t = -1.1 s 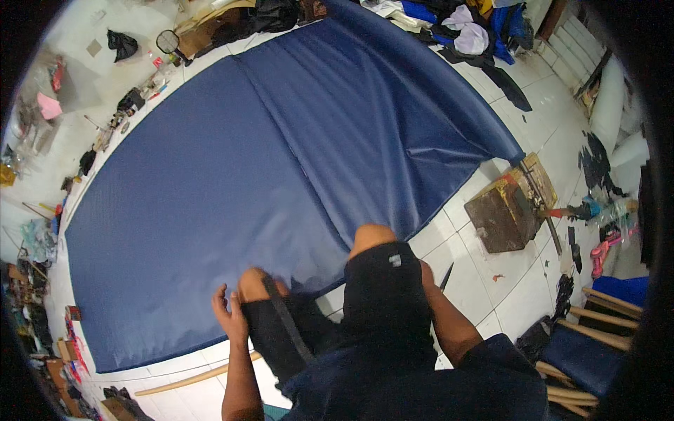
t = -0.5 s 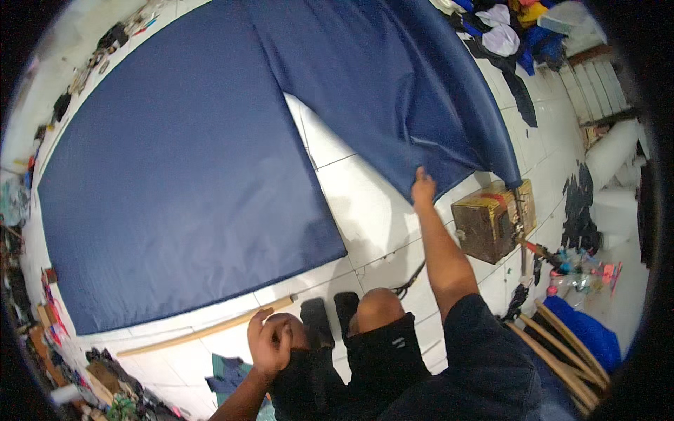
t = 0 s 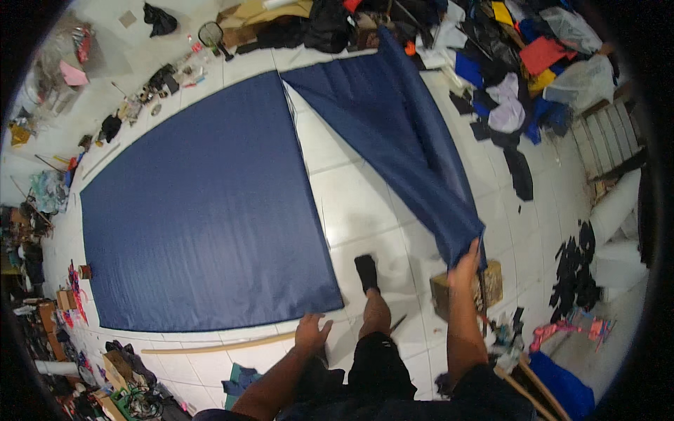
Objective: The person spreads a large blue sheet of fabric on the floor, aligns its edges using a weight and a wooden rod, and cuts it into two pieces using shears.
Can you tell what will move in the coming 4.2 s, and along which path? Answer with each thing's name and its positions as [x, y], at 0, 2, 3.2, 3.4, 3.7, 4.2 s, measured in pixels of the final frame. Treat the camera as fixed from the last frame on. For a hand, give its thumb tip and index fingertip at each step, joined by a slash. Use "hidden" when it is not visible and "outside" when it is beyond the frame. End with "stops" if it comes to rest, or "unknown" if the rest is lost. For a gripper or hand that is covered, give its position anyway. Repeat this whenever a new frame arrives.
large blue fabric sheet: [400, 137] [197, 140] [63, 226] [53, 243] [51, 250] [50, 252]
left hand: [332, 323]/[324, 316] [142, 373]/[149, 377] [80, 336]/[84, 338] [75, 332]/[78, 334] [49, 311]/[51, 312] [54, 288]/[54, 286]
right hand: [475, 239]/[470, 238] [221, 226]/[228, 221] [79, 250]/[85, 253] [70, 261]/[74, 263] [67, 274]/[70, 274] [65, 284]/[68, 285]

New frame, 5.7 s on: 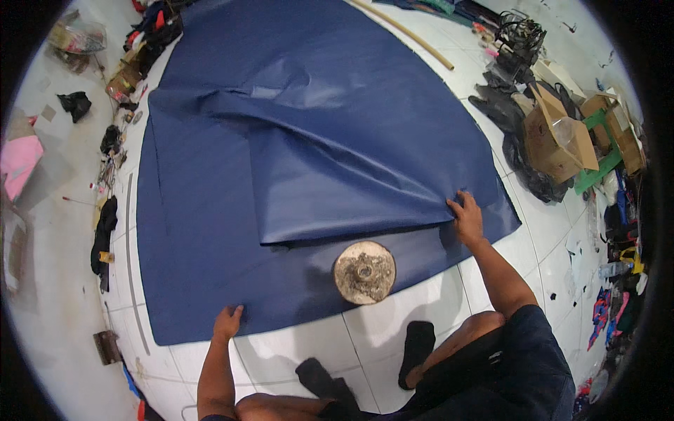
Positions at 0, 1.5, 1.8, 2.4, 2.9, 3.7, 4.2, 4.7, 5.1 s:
large blue fabric sheet: [321, 126] [276, 117] [289, 144] [306, 161] [328, 148] [344, 138] [352, 151] [354, 156] [348, 169]
round worn metal weight: [364, 272] [364, 272] [364, 272] [365, 299] [384, 342] stops
left hand: [240, 308]/[231, 309] [198, 284]/[197, 291] [221, 286]/[230, 290] [246, 283]/[247, 290] [242, 282]/[244, 291] [207, 298]/[212, 304] [229, 328]/[229, 333] [226, 326]/[232, 333] [232, 325]/[236, 332]
right hand: [459, 217]/[452, 199] [441, 221]/[441, 215] [414, 222]/[420, 209] [372, 322]/[373, 307] [384, 354]/[378, 335] [499, 172]/[497, 183] [509, 214]/[515, 216] [509, 215]/[511, 216] [512, 216]/[519, 214]

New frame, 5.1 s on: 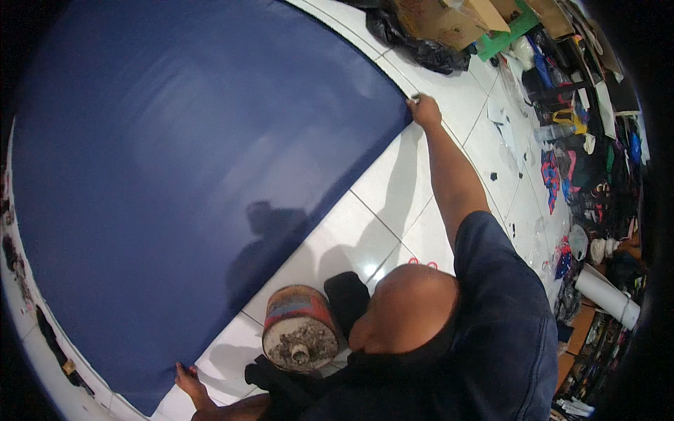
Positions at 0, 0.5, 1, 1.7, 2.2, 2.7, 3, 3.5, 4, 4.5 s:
large blue fabric sheet: [163, 142] [176, 141] [154, 157] [113, 217] [104, 229] [86, 201] [127, 145] [153, 109] [114, 131] [114, 131]
left hand: [175, 363]/[183, 366] [176, 361]/[182, 365] [177, 363]/[183, 364] [146, 397]/[145, 404] [154, 390]/[153, 399] [212, 343]/[194, 330] [208, 351]/[190, 338] [203, 355]/[184, 341] [208, 352]/[187, 334] [208, 348]/[189, 329]
right hand: [408, 101]/[417, 96] [322, 222]/[315, 203] [320, 221]/[314, 200] [345, 200]/[336, 178] [342, 205]/[335, 179] [329, 210]/[328, 189] [312, 200]/[312, 177] [368, 101]/[386, 88] [278, 214]/[269, 194] [311, 346]/[293, 334]

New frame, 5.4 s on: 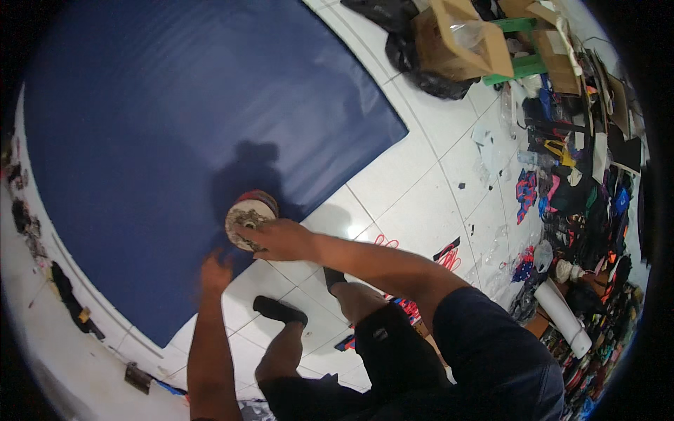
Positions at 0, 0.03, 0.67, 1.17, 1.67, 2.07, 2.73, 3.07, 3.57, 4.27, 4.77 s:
left hand: [230, 262]/[221, 253] [234, 256]/[226, 247] [238, 345]/[230, 341] unknown
right hand: [260, 255]/[251, 231] [264, 260]/[254, 232] [455, 273]/[453, 263] [476, 101]/[472, 112] unknown

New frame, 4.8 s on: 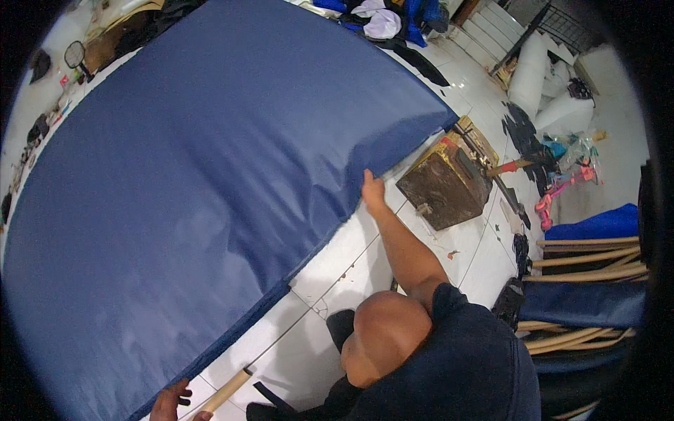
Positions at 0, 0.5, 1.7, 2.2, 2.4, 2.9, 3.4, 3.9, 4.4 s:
large blue fabric sheet: [211, 174] [150, 194] [167, 257] [163, 265] [166, 267] [106, 279] stops
long tan rod: [223, 394] [223, 394] [223, 394] [223, 394] [223, 394] [223, 394] [223, 394] [223, 394] outside
left hand: outside/[186, 394] outside/[182, 393] [168, 389]/[154, 386] [160, 397]/[145, 402] [160, 394]/[145, 401] [180, 378]/[159, 370] [162, 383]/[143, 390] [163, 389]/[148, 396] outside
right hand: [356, 167]/[356, 176] [282, 185]/[286, 190] [333, 214]/[340, 219] [345, 182]/[346, 187] [337, 211]/[342, 215] [317, 228]/[326, 217] [280, 305]/[258, 292] [284, 306]/[263, 288] [276, 305]/[272, 288]

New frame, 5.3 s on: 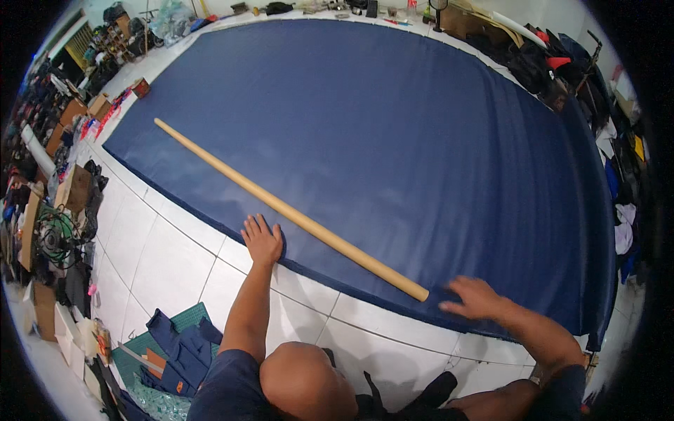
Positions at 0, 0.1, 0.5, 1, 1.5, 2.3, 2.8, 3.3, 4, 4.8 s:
long tan rod: [282, 207] [282, 207] [302, 204] [469, 166] [506, 201] [232, 233] [251, 287] stops
left hand: [277, 225]/[260, 215] [275, 227]/[257, 216] [280, 229]/[262, 217] [277, 234]/[260, 220] [285, 253]/[265, 239] [255, 263]/[241, 257] [259, 260]/[228, 250] [284, 251]/[264, 233] [406, 309]/[421, 285] [428, 330]/[446, 317]
right hand: [448, 313]/[452, 293] [426, 299]/[431, 274] [358, 250]/[355, 229] [479, 268]/[490, 255] [496, 266]/[506, 259] [311, 282]/[303, 258] [360, 293]/[371, 272] [394, 314]/[401, 280] [451, 307]/[466, 285] [479, 340]/[493, 333]

